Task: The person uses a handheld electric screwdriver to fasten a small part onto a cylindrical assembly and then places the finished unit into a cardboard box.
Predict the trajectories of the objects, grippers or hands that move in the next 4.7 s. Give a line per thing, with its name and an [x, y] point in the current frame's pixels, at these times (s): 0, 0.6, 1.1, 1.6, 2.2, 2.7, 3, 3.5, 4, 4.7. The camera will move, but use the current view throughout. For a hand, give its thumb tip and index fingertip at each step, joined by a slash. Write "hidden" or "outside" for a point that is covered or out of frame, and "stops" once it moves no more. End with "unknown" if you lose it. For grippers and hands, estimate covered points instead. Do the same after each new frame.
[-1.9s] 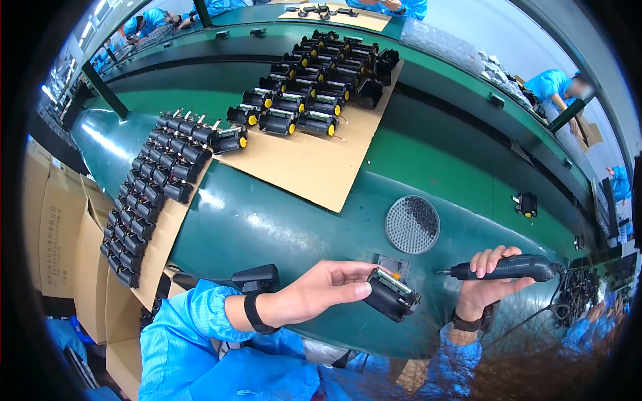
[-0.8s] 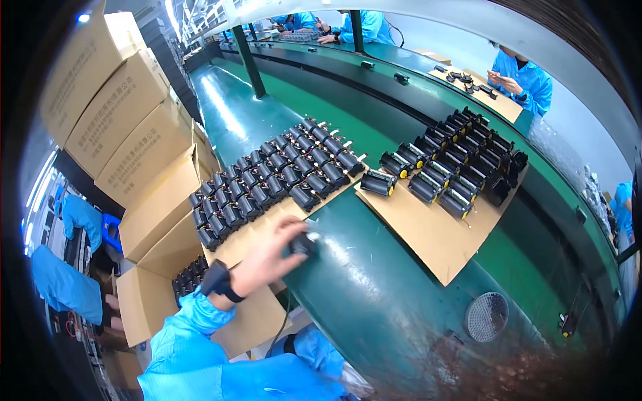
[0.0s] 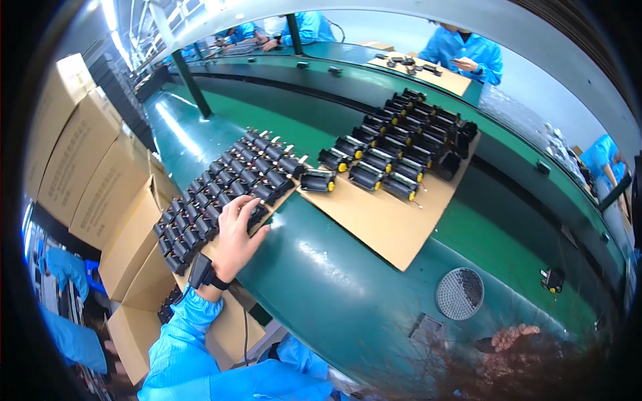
black cylindrical assembly: [256, 216] [241, 221] stops
black electric screwdriver: [512, 344] [534, 345] [521, 335] [512, 337] stops
black cylindrical assembly with yellow gear: [555, 280] [555, 280] [555, 280] [555, 280] [454, 313] [452, 294] [455, 292] [457, 284] [457, 291] [454, 312]
small part with orange ribbon cable: [544, 276] [544, 276] [544, 276] [544, 276] [544, 276] [525, 268] [526, 264] [467, 298] [458, 296] [464, 300]
left hand: [263, 225]/[254, 196] [396, 206]/[406, 190] [467, 277]/[485, 256] [465, 317]/[484, 302] [451, 288]/[458, 312] [446, 301]/[460, 290] [447, 298]/[462, 287] [446, 284]/[460, 272] [451, 308]/[462, 273] [444, 294]/[457, 297]
right hand: [541, 355]/[524, 332] [545, 362]/[526, 334] [520, 322]/[506, 332] [547, 285]/[557, 285] [473, 317]/[476, 286] [534, 263]/[533, 262] [530, 262]/[533, 254] [471, 303]/[481, 290] [461, 302]/[476, 295] [449, 306]/[466, 289]

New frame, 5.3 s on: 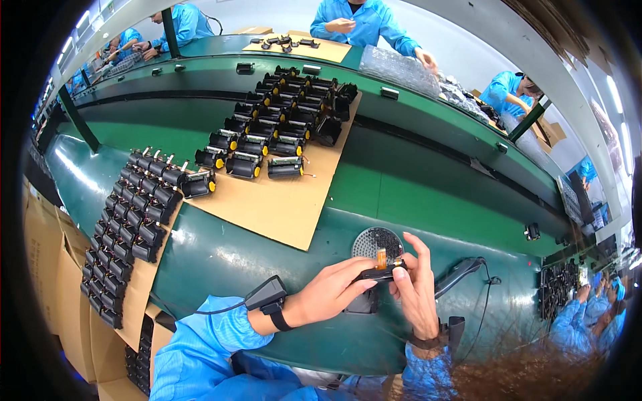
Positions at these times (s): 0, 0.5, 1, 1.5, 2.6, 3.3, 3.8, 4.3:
black electric screwdriver: [454, 278] [454, 278] [453, 281] [465, 256] [429, 245] [448, 299] [435, 297] [433, 297]
black cylindrical assembly with yellow gear: [379, 274] [371, 298] [366, 308] [374, 317] [383, 323] stops
small part with orange ribbon cable: [382, 265] [375, 279] [370, 287] stops
left hand: [370, 282]/[376, 259] [359, 311]/[370, 276] [354, 316]/[362, 286] [350, 321]/[366, 288] [354, 320]/[367, 290] stops
right hand: [393, 265]/[404, 234] [400, 276]/[399, 257] [450, 279]/[483, 258] [488, 255]/[484, 232] [439, 258]/[423, 234] [483, 325]/[449, 285] [464, 325]/[430, 285] [462, 325]/[428, 286]

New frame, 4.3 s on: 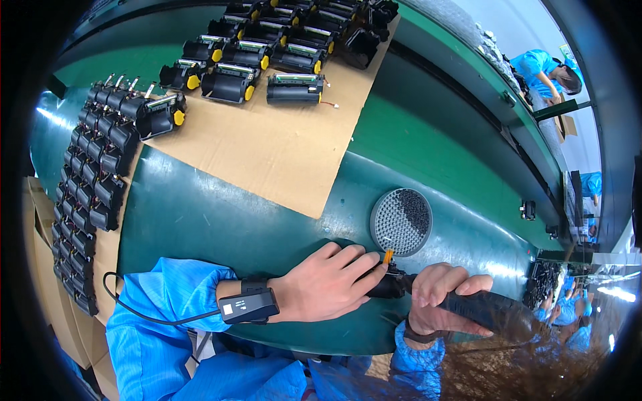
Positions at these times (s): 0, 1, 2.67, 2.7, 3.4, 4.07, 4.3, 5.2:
black electric screwdriver: [471, 305] [495, 291] [478, 258] [479, 257] [475, 263] [456, 313] [451, 312] [457, 313]
right hand: [489, 338]/[465, 285] [518, 326]/[524, 264] [509, 301]/[470, 236] [509, 299]/[469, 235] [500, 305]/[466, 238] [488, 352]/[452, 298] [478, 359]/[445, 298] [475, 353]/[436, 297]

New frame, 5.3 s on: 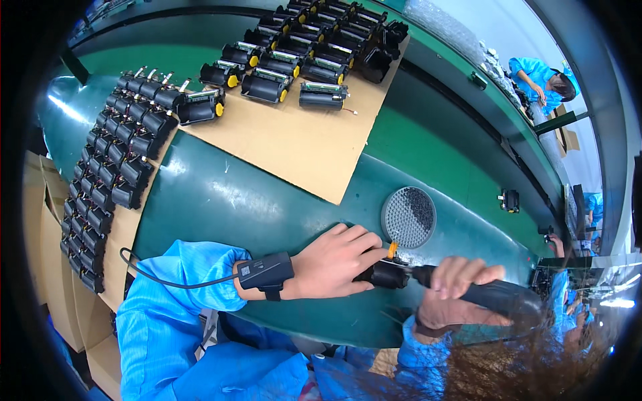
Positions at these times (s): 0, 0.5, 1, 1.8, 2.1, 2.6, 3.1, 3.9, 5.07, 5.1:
black electric screwdriver: [476, 289] hidden hidden hidden hidden [507, 277] [481, 258] [502, 271] stops
black cylindrical assembly with yellow gear: [384, 274] [312, 257] [237, 254] [122, 215] stops
black cylindrical assembly with yellow gear: [511, 200] [511, 200] [511, 200] [511, 200] [511, 200] [511, 200] [511, 200] [452, 216] [428, 205] [430, 205]
small part with orange ribbon cable: [501, 198] [501, 198] [501, 198] [501, 198] [501, 198] [501, 198] [501, 198] [501, 198] [469, 196] [468, 207]
left hand: [366, 284]/[384, 252] [313, 277]/[329, 236] [239, 276]/[249, 248] [134, 226]/[109, 197] [164, 202]/[140, 164] [417, 212]/[437, 181] [441, 252]/[456, 228] [419, 203]/[424, 211] [412, 199]/[423, 185] [413, 200]/[423, 183]
right hand: [511, 326]/[481, 278] [516, 291]/[500, 259] [517, 284]/[495, 253] [509, 274]/[488, 240] [508, 281]/[488, 245] [510, 286]/[491, 247] [480, 240]/[466, 260] [447, 229]/[450, 197] [474, 192]/[473, 174] [473, 199]/[473, 180]

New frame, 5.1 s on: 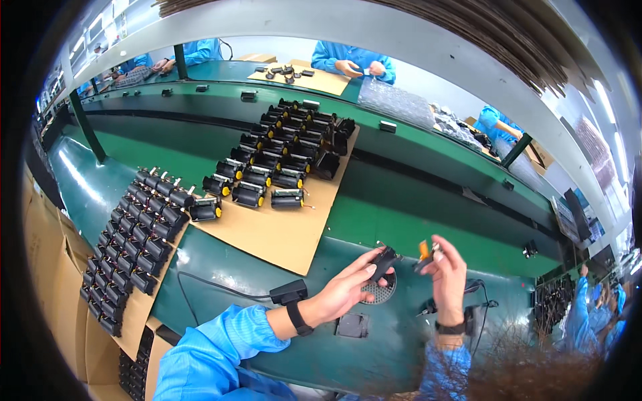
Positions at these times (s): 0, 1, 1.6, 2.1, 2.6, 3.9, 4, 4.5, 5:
black electric screwdriver: [439, 302] [439, 302] [439, 302] [439, 302] [439, 302] [452, 300] [453, 301] [469, 305] [465, 284]
black cylindrical assembly with yellow gear: [381, 263] [392, 282] [399, 285] [401, 302] [407, 300] [361, 328] stops
small part with orange ribbon cable: [425, 258] [396, 284] [396, 274] [400, 287] [404, 287] [364, 312] stops
left hand: [371, 263]/[384, 249] [393, 300]/[396, 261] [388, 284]/[394, 273] [386, 285]/[394, 295] [394, 295]/[406, 286] [347, 340]/[361, 317] stops
right hand: [435, 251]/[433, 235] [408, 286]/[421, 279] [394, 290]/[416, 263] [392, 295]/[404, 276] [394, 295]/[409, 271] [461, 282]/[479, 274] [457, 285]/[484, 274] [475, 303]/[497, 292] [504, 281]/[489, 254]

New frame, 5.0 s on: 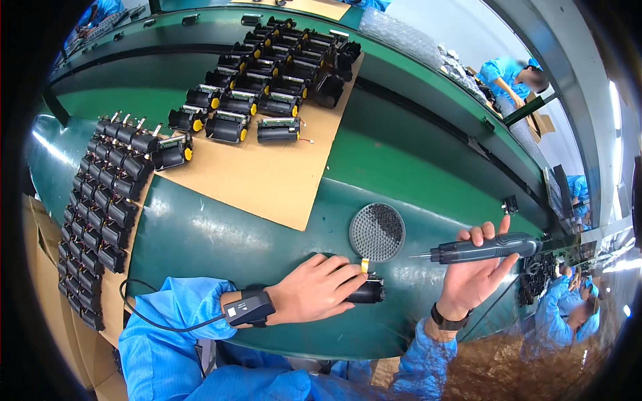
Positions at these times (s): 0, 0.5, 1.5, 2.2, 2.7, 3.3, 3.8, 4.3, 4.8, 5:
black electric screwdriver: [481, 249] [462, 241] [449, 237] [453, 242] [455, 296] [450, 295] [444, 300] [460, 255] [452, 239] [450, 238]
right hand: [517, 251]/[505, 219] [497, 261]/[456, 212] [478, 258]/[435, 217] [482, 266]/[440, 217] [490, 316]/[452, 277] [482, 318]/[441, 279] [467, 326]/[427, 286] [498, 279]/[457, 231] [485, 262]/[444, 216] [483, 259]/[443, 215]

